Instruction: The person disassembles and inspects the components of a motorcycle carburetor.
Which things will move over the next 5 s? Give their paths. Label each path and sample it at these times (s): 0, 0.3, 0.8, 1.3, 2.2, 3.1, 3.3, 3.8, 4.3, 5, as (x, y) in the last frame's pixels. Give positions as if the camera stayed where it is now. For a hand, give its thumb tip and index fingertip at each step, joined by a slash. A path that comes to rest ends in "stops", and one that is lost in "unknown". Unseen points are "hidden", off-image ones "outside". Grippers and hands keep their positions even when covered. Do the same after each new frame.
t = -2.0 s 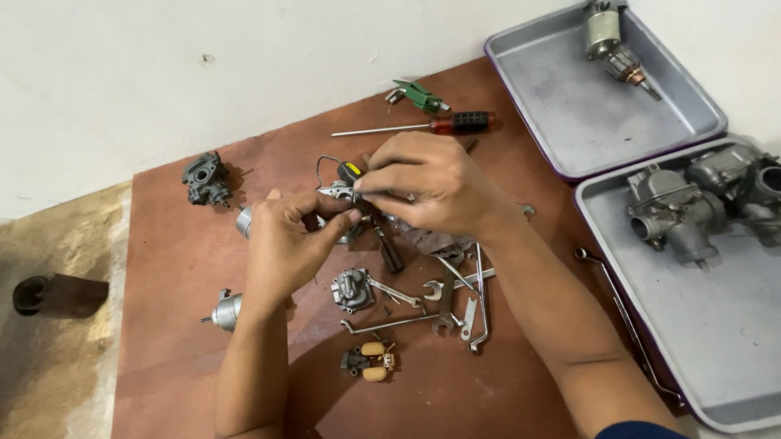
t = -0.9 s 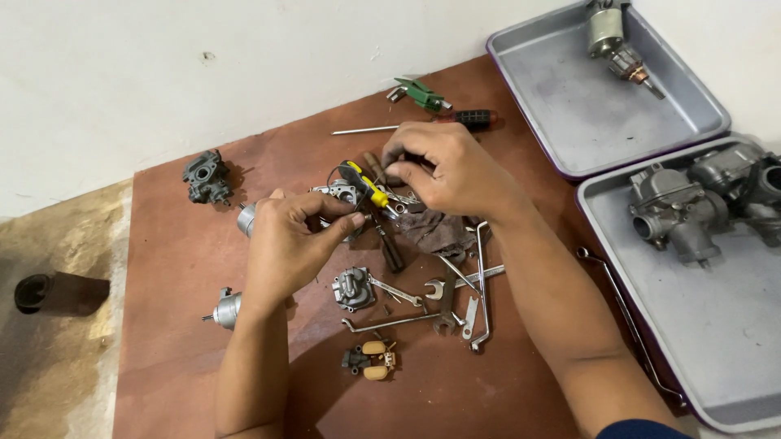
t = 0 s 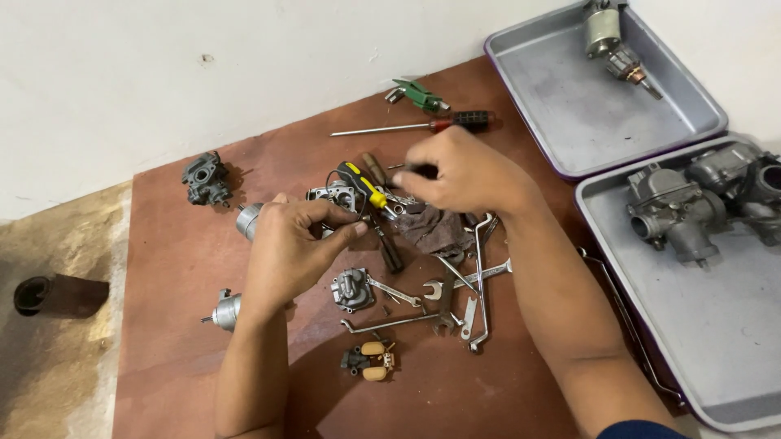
thin black rubber gasket: (347, 193) (348, 192) (361, 198) (360, 206) (365, 210) (353, 214) (355, 207) (355, 201) (348, 207) (353, 208)
left hand: (363, 228)/(353, 220) (364, 228)/(355, 224) (376, 244)/(336, 171) (354, 214)/(350, 210) (353, 225)/(345, 224) (345, 221)/(339, 207) (353, 246)/(335, 194) (330, 213)/(334, 198) (331, 214)/(335, 207) (350, 224)/(338, 211)
right hand: (403, 183)/(416, 185) (379, 198)/(364, 181) (372, 202)/(369, 189) (376, 208)/(367, 198) (385, 193)/(384, 190) (365, 214)/(353, 209) (369, 205)/(360, 199) (384, 199)/(375, 194) (365, 220)/(352, 201) (369, 207)/(362, 197)

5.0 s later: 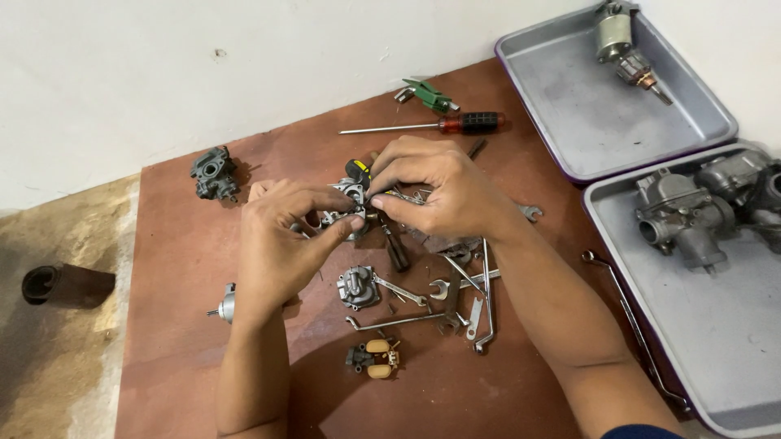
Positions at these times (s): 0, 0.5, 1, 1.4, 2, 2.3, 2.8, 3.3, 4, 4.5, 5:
thin black rubber gasket: (364, 205) (356, 195) (355, 180) (354, 180) (345, 165) (335, 165) (350, 173) (352, 163) (343, 171) (334, 173) (328, 175)
left hand: (360, 221)/(348, 207) (347, 216)/(342, 208) (358, 213)/(345, 219) (359, 213)/(343, 219) (354, 208)/(346, 203) (350, 203)/(341, 202) (349, 199)/(340, 202) (354, 204)/(293, 134) (358, 200)/(348, 191) (354, 199)/(342, 204) (356, 204)/(354, 198)
right hand: (380, 204)/(374, 194) (369, 225)/(358, 192) (370, 208)/(367, 196) (371, 208)/(363, 197) (371, 190)/(371, 180) (368, 201)/(365, 170) (367, 193)/(355, 175) (374, 184)/(372, 173) (377, 184)/(378, 125) (375, 185)/(369, 169) (374, 194)/(365, 172)

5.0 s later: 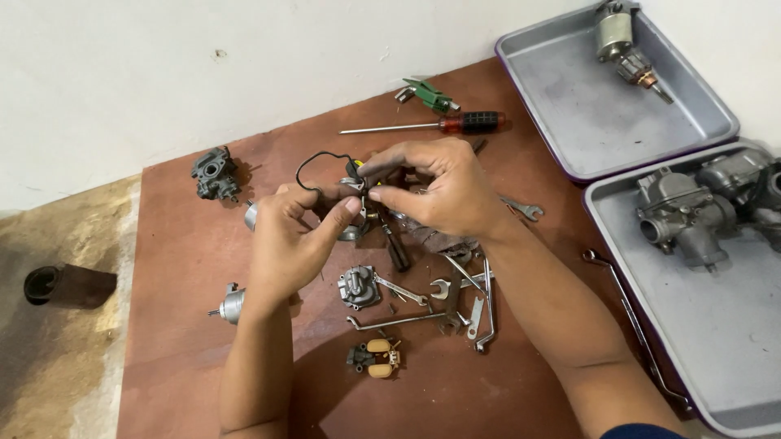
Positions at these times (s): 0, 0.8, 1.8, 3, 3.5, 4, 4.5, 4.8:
thin black rubber gasket: (328, 174) (325, 173) (343, 186) (356, 191) (376, 203) (383, 202) (382, 208) (380, 208)
left hand: (356, 204)/(354, 198) (351, 198)/(354, 198) (363, 206)/(359, 202) (372, 213)/(366, 182) (361, 201)/(355, 191) (369, 214)/(360, 186) (377, 252)/(384, 215) (347, 198)/(355, 213)
right hand: (374, 194)/(365, 171) (364, 197)/(362, 184) (376, 202)/(376, 191) (380, 180)/(376, 174) (379, 188)/(377, 177) (378, 181)/(377, 173) (374, 187)/(371, 176) (364, 207)/(357, 193)

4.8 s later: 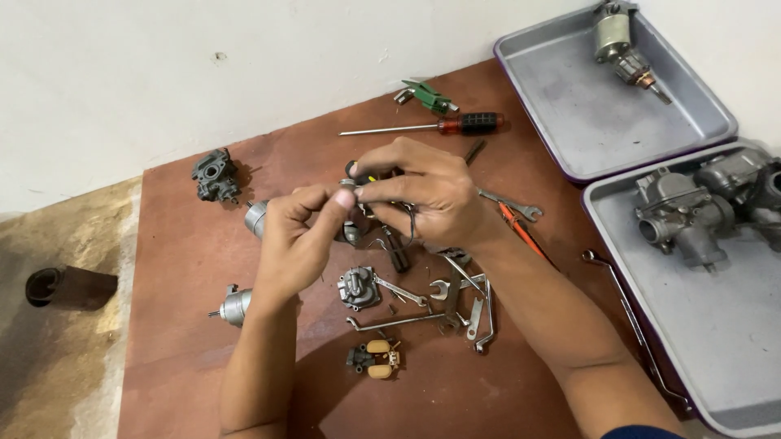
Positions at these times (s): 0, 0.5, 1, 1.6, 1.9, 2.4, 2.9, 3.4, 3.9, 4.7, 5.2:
thin black rubber gasket: (382, 207) (370, 186) (361, 199) (363, 210) (369, 213) (364, 211) (368, 212) (370, 214) (378, 216) stops
left hand: (348, 198)/(356, 212) (349, 192)/(349, 194) (331, 184)/(353, 174) (351, 195)/(353, 230) (364, 201)/(366, 215) (352, 193)/(370, 211) (364, 202)/(356, 231) (365, 204)/(367, 205) (368, 209)/(369, 204) (370, 216)/(370, 211) (370, 214)/(371, 211)
right hand: (365, 207)/(359, 192) (415, 168)/(385, 161) (380, 188)/(378, 182) (377, 194)/(378, 185) (377, 192)/(381, 184) (385, 183)/(378, 171) (378, 190)/(380, 184) (400, 189)/(379, 187) (396, 202)/(387, 200) stops

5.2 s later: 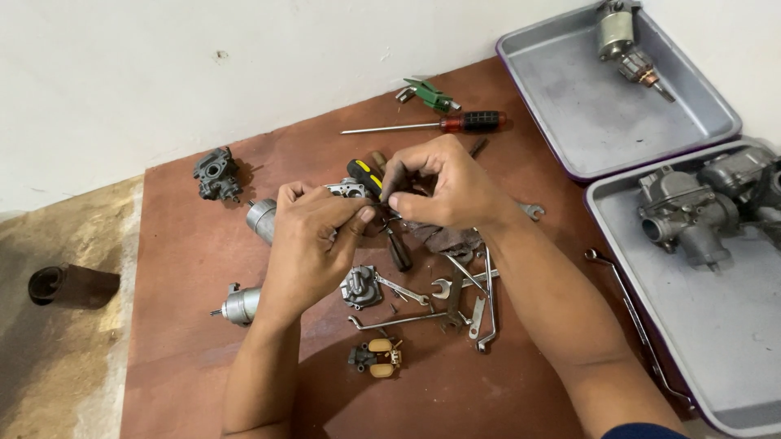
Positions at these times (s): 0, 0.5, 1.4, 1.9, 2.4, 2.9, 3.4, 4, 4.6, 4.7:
left hand: (369, 213)/(370, 210) (376, 217)/(376, 216) (366, 210)/(366, 212) (357, 205)/(359, 212) (349, 203)/(353, 214) (358, 209)/(356, 212) (370, 217)/(366, 218) (357, 215)/(359, 224) stops
right hand: (397, 204)/(390, 201) (406, 205)/(395, 209) (390, 201)/(388, 196) (400, 193)/(399, 188) (399, 206)/(414, 206) (388, 202)/(377, 203) (399, 204)/(393, 208) (406, 198)/(399, 207) (392, 202)/(387, 203) (395, 203)/(392, 204)

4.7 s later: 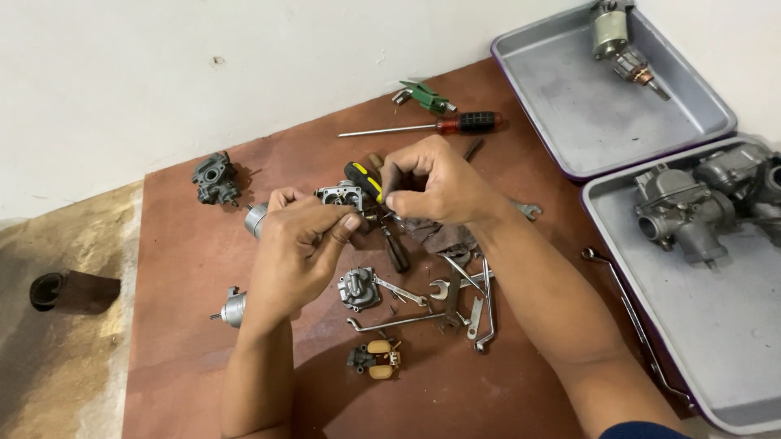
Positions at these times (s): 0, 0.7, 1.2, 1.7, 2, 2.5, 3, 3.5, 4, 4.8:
thin black rubber gasket: (370, 219) (375, 221) (373, 218) (371, 213) (364, 223) (347, 227) (344, 226) (352, 227) stops
left hand: (360, 219)/(360, 230) (363, 221)/(361, 225) (358, 218)/(356, 227) (364, 220)/(354, 197) (353, 213)/(354, 234) (341, 199)/(352, 224) (340, 194)/(356, 217) (344, 204)/(351, 236) (354, 206)/(354, 234) (351, 203)/(350, 236)
right hand: (394, 205)/(391, 206) (397, 205)/(391, 211) (402, 202)/(391, 208) (392, 205)/(366, 193) (388, 205)/(369, 199) (371, 217)/(354, 204) (358, 204)/(359, 196) (360, 200)/(359, 189) (363, 203)/(366, 195) (363, 208)/(365, 198)

